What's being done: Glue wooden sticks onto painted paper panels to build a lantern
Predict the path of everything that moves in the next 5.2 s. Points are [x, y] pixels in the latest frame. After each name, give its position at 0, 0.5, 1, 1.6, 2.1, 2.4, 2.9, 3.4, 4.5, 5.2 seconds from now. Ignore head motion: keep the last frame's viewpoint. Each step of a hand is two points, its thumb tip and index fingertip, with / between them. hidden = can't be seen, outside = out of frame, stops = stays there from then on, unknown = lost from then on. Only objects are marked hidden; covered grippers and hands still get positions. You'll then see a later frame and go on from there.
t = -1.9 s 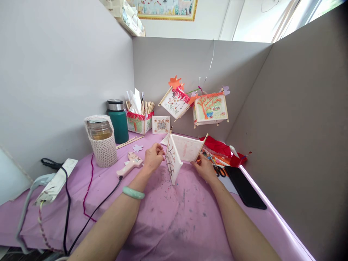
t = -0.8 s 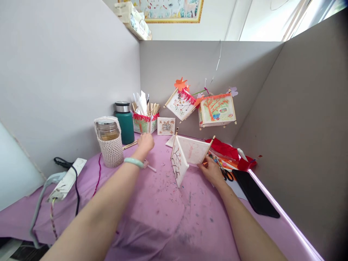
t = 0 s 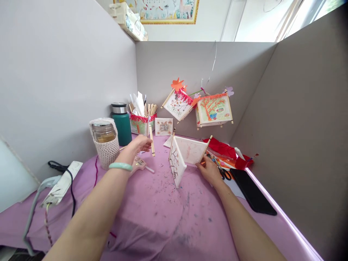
pair of wooden sticks: [152, 141] [162, 155] [161, 152] [187, 174] [193, 169] [193, 164] [192, 168] [187, 168] [185, 166] [187, 167]
left hand: [156, 139]/[155, 140] [164, 154]/[163, 156] [165, 157]/[164, 155] [181, 184]/[185, 186] [180, 168]/[184, 162] [185, 167]/[193, 164] [186, 158]/[192, 156] [187, 157]/[192, 155] [176, 170]/[176, 168] [181, 179]/[181, 178]
right hand: [198, 163]/[198, 160] [198, 163]/[199, 161] [199, 163]/[199, 160] [200, 172]/[194, 167] [191, 172]/[191, 176] [187, 177]/[187, 178] [185, 182]/[183, 181] [184, 181]/[183, 179] [183, 183]/[179, 182] [183, 182]/[179, 183]

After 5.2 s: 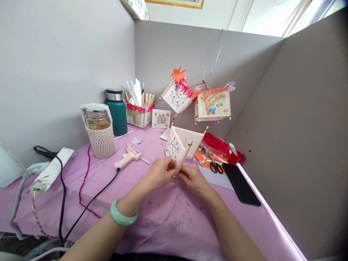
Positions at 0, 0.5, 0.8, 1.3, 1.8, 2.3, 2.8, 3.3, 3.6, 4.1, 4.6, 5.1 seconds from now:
pair of wooden sticks: [183, 159] [181, 157] [171, 152] [173, 159] [174, 159] [176, 159] [174, 159] [172, 159] [172, 159] [168, 159] [166, 161] [172, 173]
left hand: [176, 171]/[176, 169] [175, 169]/[173, 171] [168, 166]/[166, 168] [168, 169]/[166, 171] [167, 171]/[166, 172] [165, 172]/[167, 171] [172, 164]/[170, 149] [174, 157]/[175, 157] [173, 157]/[174, 158] [170, 155]/[171, 155] [162, 153]/[157, 152] [163, 164]/[164, 169]
right hand: [177, 174]/[174, 174] [179, 174]/[176, 177] [190, 160]/[188, 163] [180, 170]/[176, 171] [171, 174]/[168, 173] [171, 172]/[171, 175] [170, 172]/[169, 174] [170, 172]/[168, 173] [171, 171]/[168, 172] [195, 147]/[194, 148] [201, 129]/[202, 129] [192, 141]/[192, 140]

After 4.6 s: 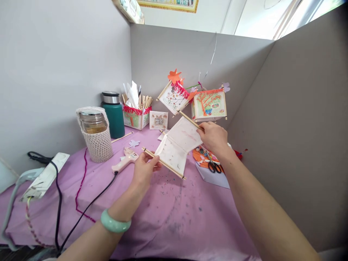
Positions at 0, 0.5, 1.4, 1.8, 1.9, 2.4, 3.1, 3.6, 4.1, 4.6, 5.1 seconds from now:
joined painted paper lantern panels: [178, 144] [178, 154] [177, 162] [177, 162] [177, 162] [179, 157] [178, 156] stops
pair of wooden sticks: [164, 163] [170, 175] stops
black-handled scissors: [213, 164] [213, 164] [213, 164] [210, 158] [211, 159] [210, 162] [215, 165] [186, 158] [183, 156] stops
left hand: [160, 155]/[155, 154] [161, 166]/[163, 171] [161, 156]/[161, 158] [158, 142]/[157, 139] [159, 141]/[161, 137] [166, 136]/[168, 136] [168, 134]/[170, 131] [168, 133]/[171, 130] [169, 133]/[172, 130] [169, 133]/[172, 128] [169, 135]/[171, 127]
right hand: [199, 129]/[199, 129] [190, 142]/[189, 141] [193, 169]/[191, 172] [209, 163]/[209, 164] [211, 163]/[212, 162] [214, 164]/[212, 160] [211, 166]/[212, 161] [187, 157]/[190, 160] [183, 154]/[188, 158] stops

